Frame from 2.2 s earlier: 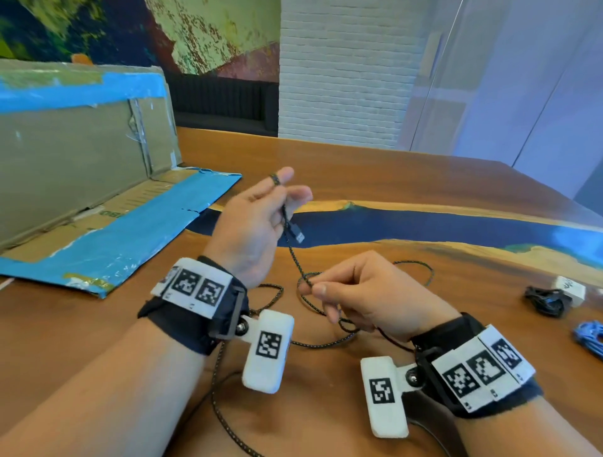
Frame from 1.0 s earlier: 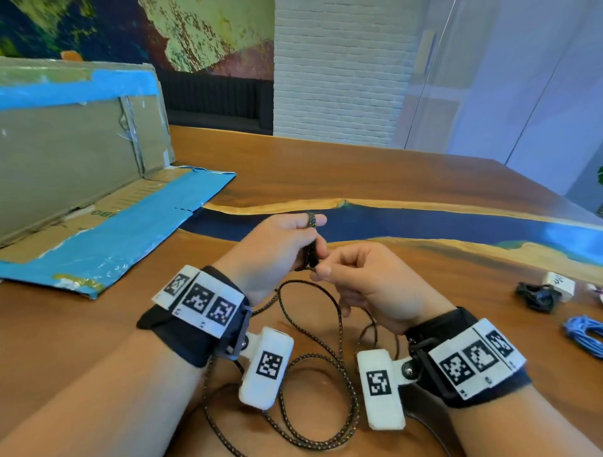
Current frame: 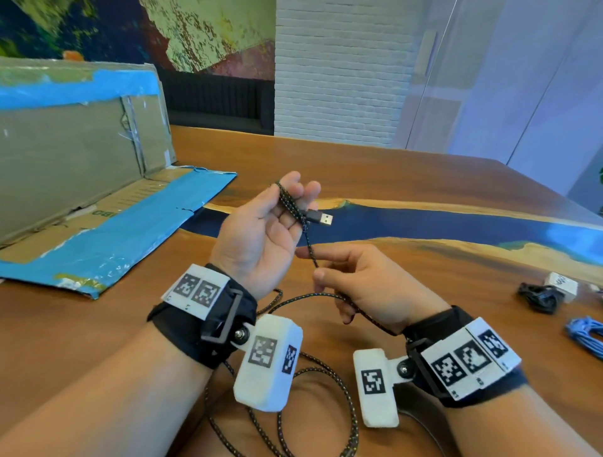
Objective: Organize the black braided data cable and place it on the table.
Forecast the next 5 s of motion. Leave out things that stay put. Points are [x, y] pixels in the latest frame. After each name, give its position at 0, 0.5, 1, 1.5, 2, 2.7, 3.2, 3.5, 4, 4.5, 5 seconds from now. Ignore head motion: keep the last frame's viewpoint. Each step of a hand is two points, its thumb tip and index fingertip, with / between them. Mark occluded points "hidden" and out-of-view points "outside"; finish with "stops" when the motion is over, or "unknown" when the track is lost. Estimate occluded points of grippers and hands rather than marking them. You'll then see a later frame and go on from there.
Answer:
black braided USB cable: [311, 254] [302, 240] [314, 289] [331, 235] [327, 209] [305, 213] [306, 205] [285, 211] [317, 253] [315, 198] [326, 182]
left hand: [273, 188]/[298, 178] [269, 174]/[304, 169] [323, 261]/[314, 277] [278, 183]/[287, 207] [248, 177]/[252, 192] [288, 201]/[291, 220] [284, 178]/[305, 188] [269, 181]/[290, 172] [340, 258]/[316, 279] [214, 168]/[218, 185] [188, 167]/[187, 179]
right hand: [314, 273]/[296, 255] [329, 259]/[315, 262] [341, 257]/[334, 266] [363, 277]/[342, 260] [426, 233]/[414, 217] [315, 245]/[306, 240] [375, 223]/[362, 216] [312, 274]/[308, 296] [359, 238]/[335, 220] [426, 223]/[419, 210] [453, 210]/[454, 188]

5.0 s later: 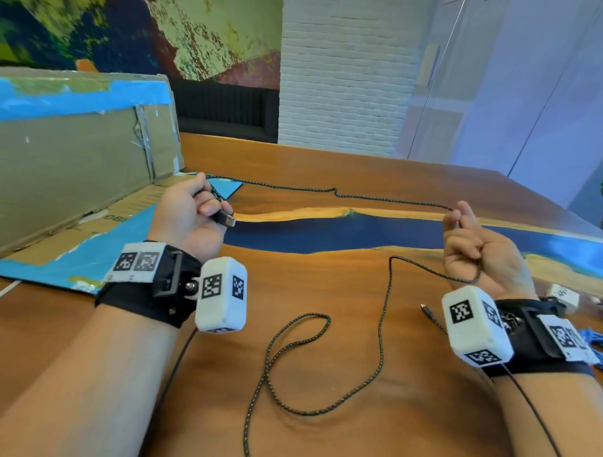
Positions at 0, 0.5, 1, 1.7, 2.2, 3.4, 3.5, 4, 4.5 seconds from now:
black braided USB cable: [334, 192] [340, 208] [309, 266] [329, 254] [324, 303] [334, 272] [326, 243] [243, 191] [288, 217]
left hand: [202, 176]/[202, 188] [194, 176]/[195, 185] [292, 194]/[294, 212] [289, 183]/[326, 183] [330, 235]/[340, 256] [342, 232]/[323, 270] [310, 194]/[305, 233] [200, 174]/[221, 184] [260, 174]/[276, 198]
right hand: [457, 222]/[457, 200] [458, 230]/[450, 219] [331, 244]/[343, 199] [353, 245]/[334, 249] [368, 232]/[365, 255] [375, 219]/[356, 256] [405, 209]/[372, 242] [448, 240]/[441, 228] [390, 229]/[392, 201]

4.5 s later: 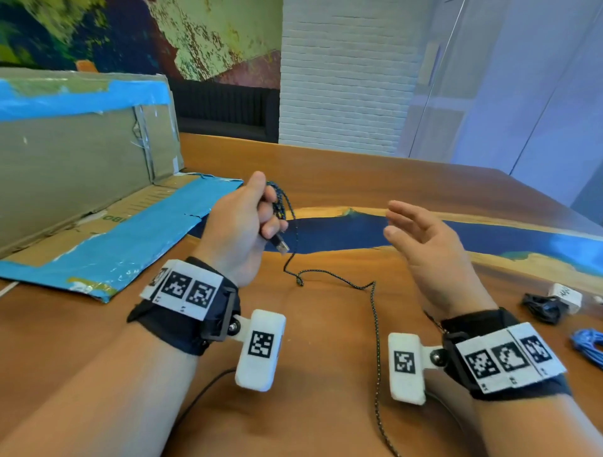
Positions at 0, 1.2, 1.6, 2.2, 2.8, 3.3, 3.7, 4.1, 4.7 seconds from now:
black braided USB cable: [285, 217] [325, 265] [296, 245] [295, 219] [263, 196] [284, 201] [204, 198] [224, 207] [260, 219]
left hand: [257, 174]/[274, 197] [337, 248]/[329, 286] [307, 225]/[286, 239] [282, 184]/[278, 206] [237, 172]/[254, 172] [254, 169]/[271, 178] [177, 164]/[187, 165] [202, 170]/[216, 170] [257, 173]/[268, 190]
right hand: [389, 228]/[391, 200] [345, 267]/[349, 276] [393, 238]/[390, 252] [365, 246]/[364, 285] [378, 257]/[361, 261] [385, 254]/[381, 265] [383, 252]/[376, 270] [377, 245]/[365, 245] [262, 255]/[269, 236]

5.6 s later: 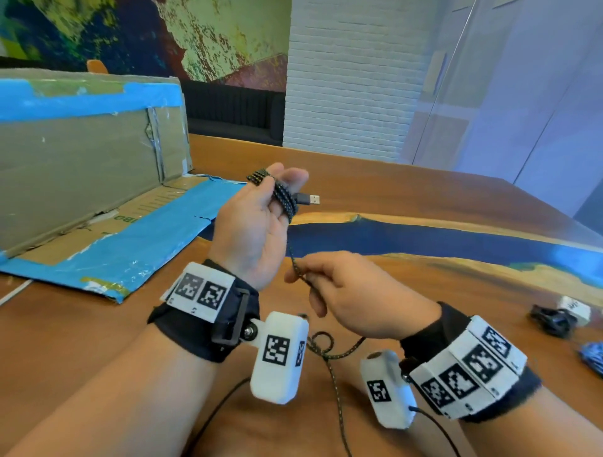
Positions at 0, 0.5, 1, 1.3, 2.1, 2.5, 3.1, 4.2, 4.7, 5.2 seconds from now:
black braided USB cable: [281, 195] [336, 256] [328, 215] [285, 216] [275, 225] [263, 221] [227, 210] [267, 209] [294, 211] [292, 207]
left hand: [264, 183]/[279, 167] [358, 271]/[348, 278] [294, 188]/[325, 196] [264, 195]/[286, 191] [271, 203]/[264, 220] [251, 194]/[247, 205] [209, 188]/[205, 195] [277, 192]/[278, 206] [271, 180]/[287, 195] [303, 206]/[320, 206]
right hand: [310, 268]/[289, 282] [391, 247]/[382, 233] [374, 292]/[354, 260] [333, 288]/[316, 297] [417, 241]/[400, 242] [420, 258]/[431, 293] [410, 253]/[416, 286] [267, 253]/[281, 233] [332, 209]/[334, 233] [309, 258]/[305, 288]

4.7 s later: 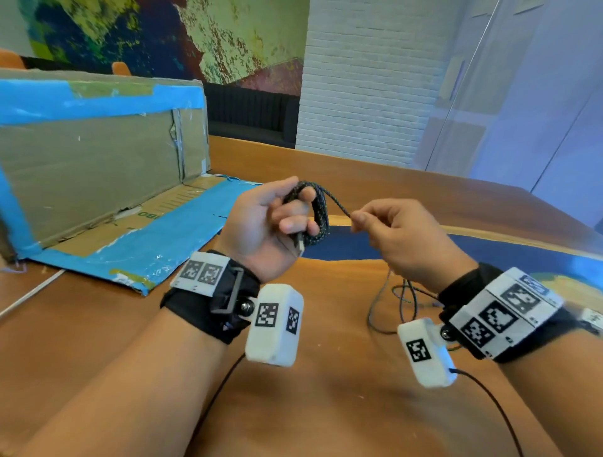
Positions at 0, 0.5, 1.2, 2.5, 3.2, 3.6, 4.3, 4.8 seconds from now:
black braided USB cable: [318, 212] [316, 209] [341, 249] [319, 260] [334, 258] [333, 260] [341, 273] [334, 222]
left hand: [298, 181]/[314, 196] [325, 208]/[343, 208] [359, 264]/[337, 272] [329, 233]/[313, 252] [332, 221]/[351, 233] [339, 221]/[330, 249] [359, 249]/[358, 281] [312, 196]/[345, 206]
right hand: [354, 211]/[356, 235] [332, 258]/[327, 287] [376, 239]/[387, 277] [442, 232]/[430, 217] [362, 231]/[353, 198] [386, 234]/[375, 235] [371, 259]/[366, 278] [380, 260]/[365, 264]

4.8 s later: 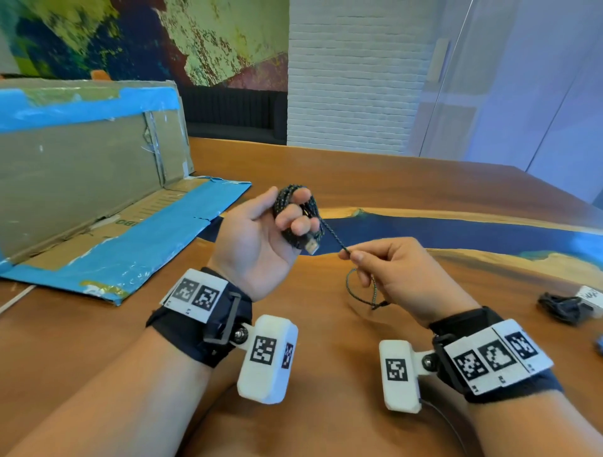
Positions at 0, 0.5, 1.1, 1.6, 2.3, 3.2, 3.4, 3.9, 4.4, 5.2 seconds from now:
black braided USB cable: [303, 215] [315, 267] [234, 206] [265, 218] [284, 207] [335, 260] [335, 261] [321, 262] [321, 269] [323, 262]
left hand: [277, 189]/[311, 196] [332, 233]/[336, 272] [200, 174]/[228, 178] [252, 183]/[279, 192] [260, 184]/[290, 180] [329, 211]/[324, 252] [327, 212]/[323, 254] [325, 226]/[326, 248] [326, 227]/[331, 242] [316, 222]/[329, 233]
right hand: [356, 250]/[342, 256] [346, 254]/[339, 269] [402, 228]/[386, 242] [400, 230]/[399, 203] [329, 259]/[312, 263] [340, 243]/[332, 243] [331, 245]/[319, 254] [322, 272]/[316, 261] [315, 275]/[320, 232] [353, 256]/[347, 240]

